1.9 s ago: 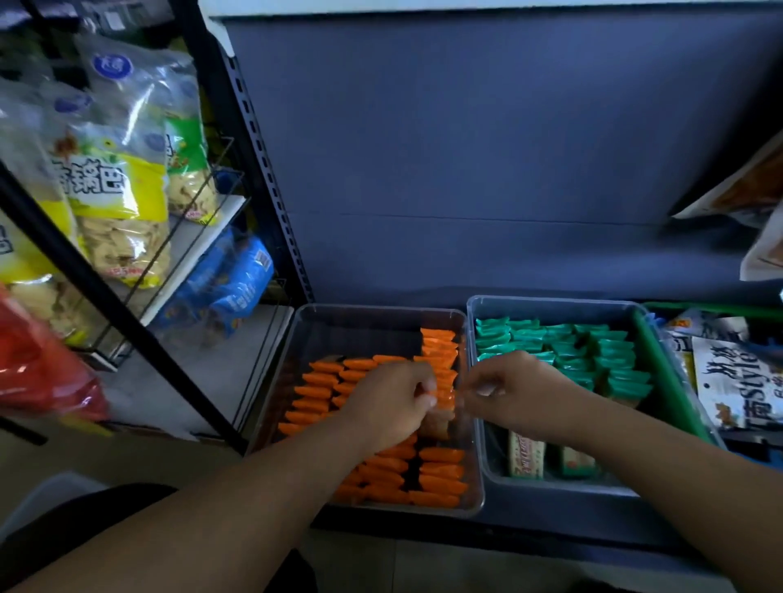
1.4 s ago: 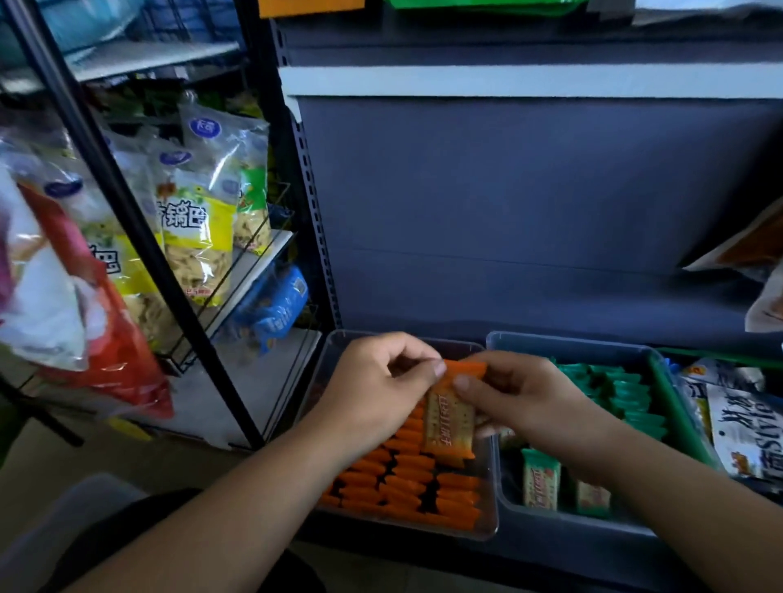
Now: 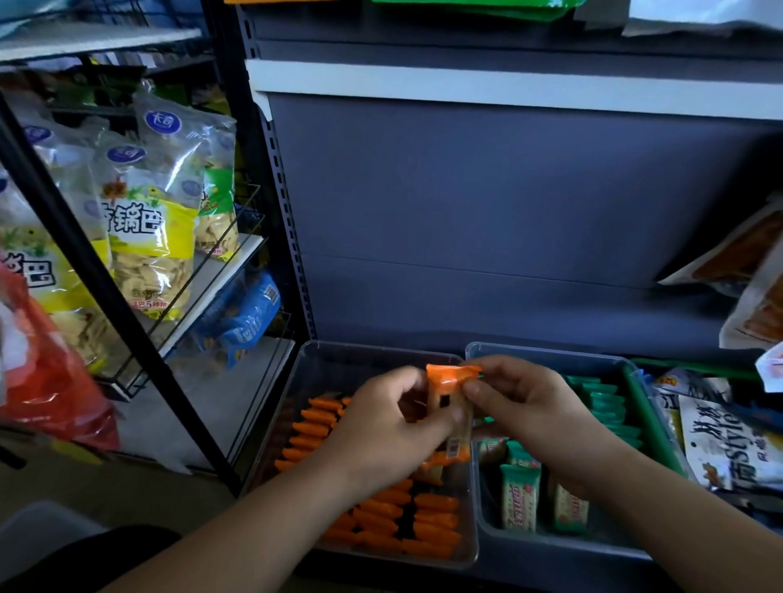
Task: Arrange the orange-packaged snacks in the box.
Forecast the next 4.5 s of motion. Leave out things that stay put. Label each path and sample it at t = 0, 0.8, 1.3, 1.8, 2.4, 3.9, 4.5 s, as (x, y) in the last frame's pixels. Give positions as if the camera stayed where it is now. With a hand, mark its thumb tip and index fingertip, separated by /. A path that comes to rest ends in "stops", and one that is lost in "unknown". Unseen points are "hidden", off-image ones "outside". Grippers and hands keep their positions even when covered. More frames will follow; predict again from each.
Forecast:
orange snack packet: (450, 411) (452, 408) (432, 439) (435, 486) stops
orange snack packet: hidden hidden hidden (424, 449) (435, 435) (454, 397) (452, 406)
left hand: (464, 405)/(460, 397) (472, 439)/(444, 401) (417, 444)/(428, 422) (404, 451)/(393, 424) (426, 421)/(433, 414) (468, 416)/(453, 386) (442, 365)/(447, 395)
right hand: (469, 390)/(458, 378) (462, 393)/(476, 391) (431, 428)/(432, 418) (436, 463)/(440, 465) (439, 436)/(444, 411) (472, 371)/(462, 341) (466, 392)/(453, 370)

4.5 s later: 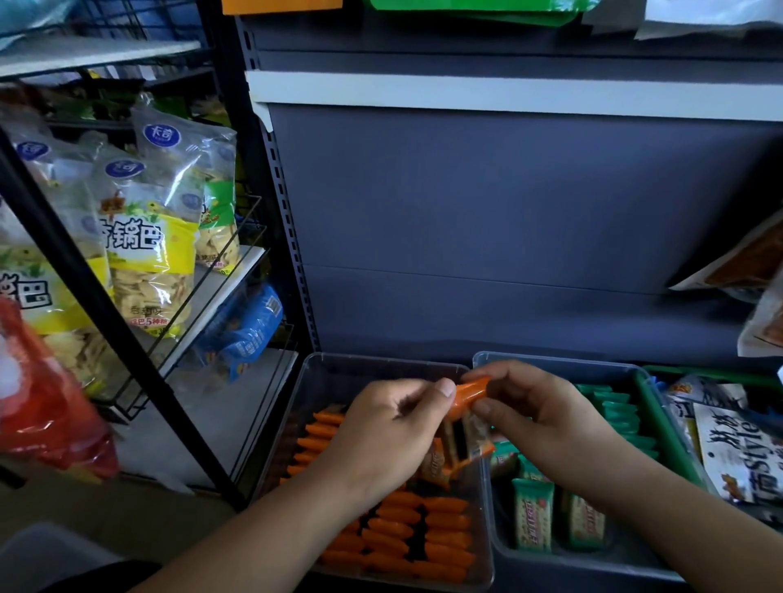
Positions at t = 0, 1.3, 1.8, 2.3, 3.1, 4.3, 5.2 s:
orange snack packet: (465, 424) (439, 456) (431, 488) stops
orange snack packet: hidden hidden (437, 454) (442, 441) (442, 420) (431, 381) outside
left hand: (453, 382)/(459, 413) (418, 444)/(414, 419) (428, 445)/(432, 431) (437, 435)/(435, 422) (421, 379)/(429, 381) (416, 378)/(418, 354) outside
right hand: (478, 408)/(465, 386) (447, 452)/(450, 445) (448, 460)/(452, 459) (449, 442)/(451, 420) (454, 409)/(446, 397) (473, 379)/(468, 372) outside

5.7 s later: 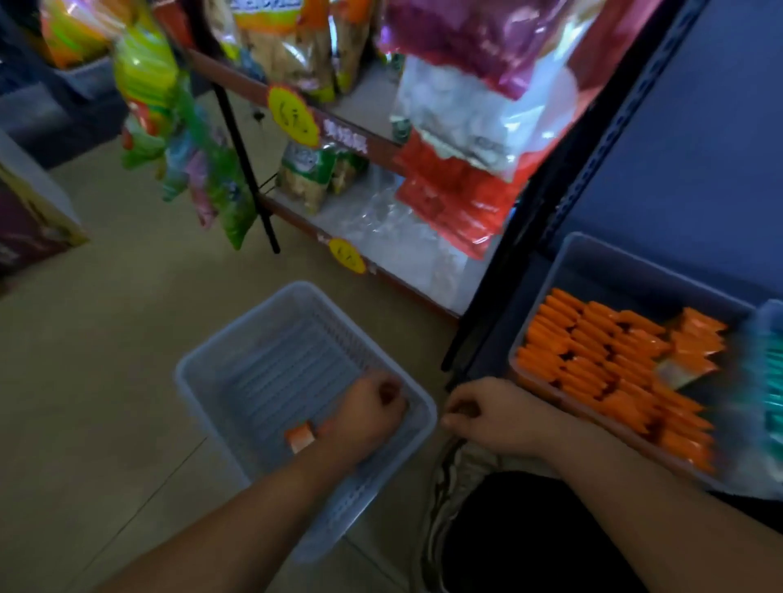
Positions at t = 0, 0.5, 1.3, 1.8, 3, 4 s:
orange snack packet: (685, 368) (685, 368) (706, 375) outside outside outside
left hand: (401, 399)/(403, 392) (668, 376)/(673, 360) (705, 369)/(709, 358) outside outside outside
right hand: (440, 419)/(444, 419) (757, 370)/(759, 380) outside outside outside outside

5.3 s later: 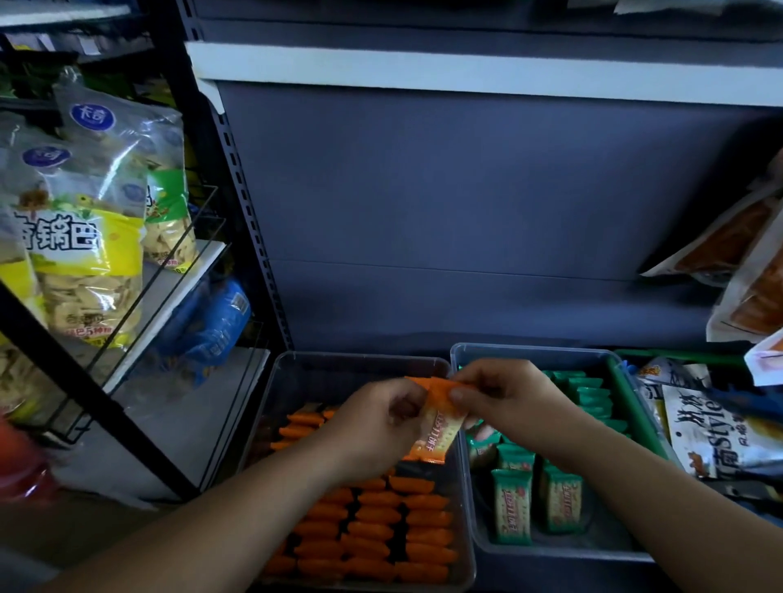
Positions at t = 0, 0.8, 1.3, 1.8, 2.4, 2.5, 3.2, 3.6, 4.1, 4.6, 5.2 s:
orange snack packet: (437, 421) (413, 445) (419, 472) stops
orange snack packet: (422, 428) (422, 428) (420, 457) (420, 445) (446, 435) (459, 427) (451, 382) (441, 378) (445, 399) (453, 393) (454, 429)
left hand: (426, 419)/(430, 410) (411, 419)/(413, 398) (419, 457)/(415, 453) (409, 432)/(406, 433) (415, 377)/(422, 382) (426, 372)/(432, 373) (453, 398)/(439, 369) (455, 395)/(441, 380) (447, 368)/(439, 380) (449, 425)/(449, 363) (454, 430)/(456, 418)
right hand: (457, 394)/(448, 393) (434, 426)/(438, 435) (439, 429)/(444, 439) (440, 437)/(442, 436) (447, 385)/(435, 386) (457, 376)/(446, 383) (467, 355)/(466, 348) (463, 366)/(449, 340) (458, 370)/(452, 359) (466, 361)/(473, 370) (473, 405)/(463, 373)

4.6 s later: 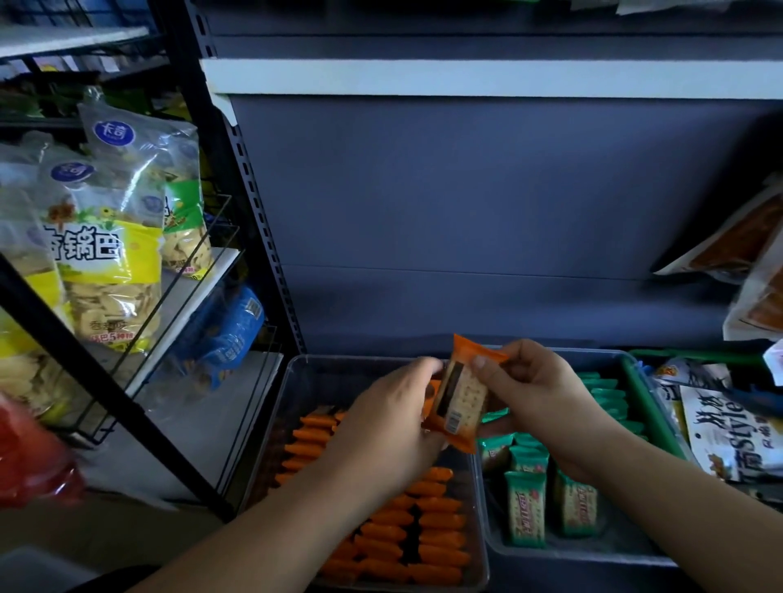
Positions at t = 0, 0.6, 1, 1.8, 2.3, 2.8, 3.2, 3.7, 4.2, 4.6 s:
orange snack packet: (462, 394) (467, 426) (430, 424) (419, 458) stops
orange snack packet: (431, 412) (431, 412) (431, 412) (434, 426) (439, 408) (451, 450) (473, 393) (451, 406) (453, 407) (451, 413)
left hand: (459, 426)/(458, 365) (464, 432)/(466, 420) (384, 403)/(391, 380) (432, 426)/(429, 411) (434, 400)/(437, 392) (431, 401)/(441, 380) (460, 435)/(464, 410) (467, 416)/(436, 407) (463, 423)/(465, 390) (442, 379)/(459, 395)
right hand: (476, 362)/(483, 372) (483, 406)/(473, 375) (429, 422)/(430, 415) (455, 400)/(456, 406) (441, 381)/(435, 380) (452, 394)/(447, 395) (488, 356)/(487, 356) (462, 380)/(466, 369) (467, 385)/(457, 377) (460, 383)/(450, 371)

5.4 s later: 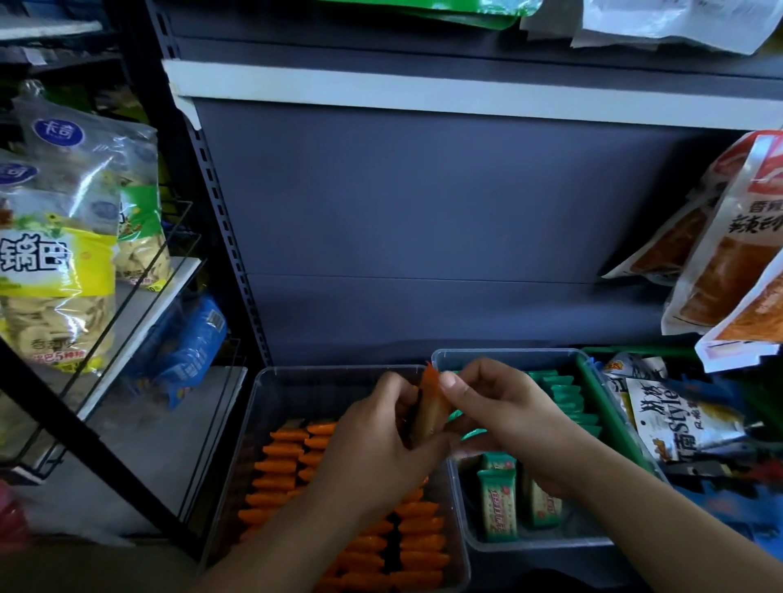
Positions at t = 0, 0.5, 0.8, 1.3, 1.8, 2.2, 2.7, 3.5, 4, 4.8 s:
orange snack packet: (429, 407) (420, 411) (407, 436) (398, 450) stops
orange snack packet: (404, 406) (404, 406) (404, 406) (405, 415) (412, 412) (426, 446) (427, 404) (426, 423) (442, 409) (424, 412)
left hand: (460, 432)/(428, 405) (389, 415)/(393, 384) (375, 413)/(378, 391) (402, 415)/(404, 404) (406, 395)/(411, 392) (396, 400)/(402, 375) (426, 443)/(424, 385) (427, 417)/(427, 398) (449, 451)/(441, 412) (425, 412)/(431, 401)
right hand: (444, 376)/(452, 398) (431, 407)/(437, 406) (411, 428)/(411, 419) (425, 411)/(429, 410) (408, 384)/(410, 366) (418, 400)/(418, 397) (442, 372)/(448, 364) (433, 403)/(428, 391) (455, 374)/(454, 371) (437, 397)/(426, 379)

